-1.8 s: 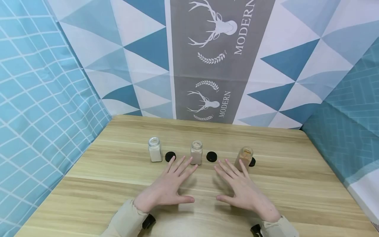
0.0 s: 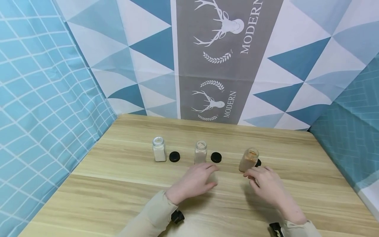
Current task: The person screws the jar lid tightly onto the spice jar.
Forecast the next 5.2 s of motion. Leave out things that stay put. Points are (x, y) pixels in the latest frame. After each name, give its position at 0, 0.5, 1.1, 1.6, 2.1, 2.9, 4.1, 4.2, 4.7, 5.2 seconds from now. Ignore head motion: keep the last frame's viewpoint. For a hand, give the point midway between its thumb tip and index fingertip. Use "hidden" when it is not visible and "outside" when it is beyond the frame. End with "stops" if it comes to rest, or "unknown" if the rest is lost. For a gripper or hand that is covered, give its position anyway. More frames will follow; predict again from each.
black jar lid: (258, 163) (258, 163) (258, 163) (258, 163) (258, 163) (258, 163) (261, 161) (261, 160) (265, 154) (262, 151)
left hand: (215, 177) (226, 175) (233, 171) (238, 166) (239, 164) stops
right hand: (245, 179) (258, 175) (263, 174) (270, 168) (266, 159) (255, 160) (256, 161) (257, 161) (263, 153) (261, 149)

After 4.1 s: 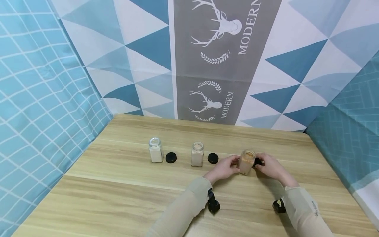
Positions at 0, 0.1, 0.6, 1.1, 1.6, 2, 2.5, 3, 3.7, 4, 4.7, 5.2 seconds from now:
black jar lid: (258, 162) (258, 161) (262, 155) (259, 152) (255, 151) (253, 152) (251, 153) stops
right hand: (253, 163) (254, 162) (260, 154) (258, 150) (254, 150) (250, 152) (248, 154) (247, 154) (247, 154) (247, 154) (253, 156) (252, 151)

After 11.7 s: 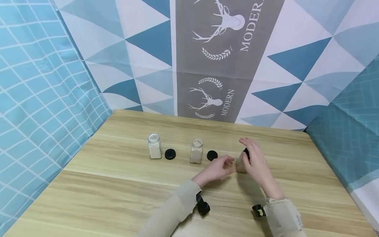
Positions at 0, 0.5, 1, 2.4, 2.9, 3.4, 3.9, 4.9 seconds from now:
black jar lid: (212, 155) (212, 155) (212, 155) (212, 155) (213, 155) (213, 152) (212, 144) (198, 142)
left hand: (232, 166) (223, 173) (207, 175) (189, 154) stops
right hand: (240, 147) (227, 145) (217, 152) (210, 156) (210, 156) (209, 151) (208, 144) (194, 142)

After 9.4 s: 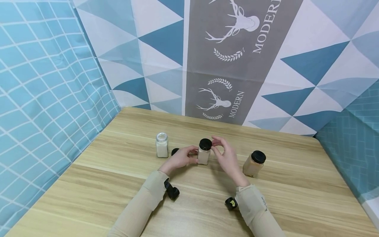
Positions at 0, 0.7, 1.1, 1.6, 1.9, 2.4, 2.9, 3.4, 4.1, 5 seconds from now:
left hand: (197, 156) (197, 156) (197, 156) (197, 156) (196, 156) (197, 156) (197, 156) (197, 156) (197, 156) (175, 162)
right hand: (209, 142) (205, 143) (208, 143) (204, 144) (201, 144) (208, 144) (203, 145) (203, 145) (204, 145) (188, 147)

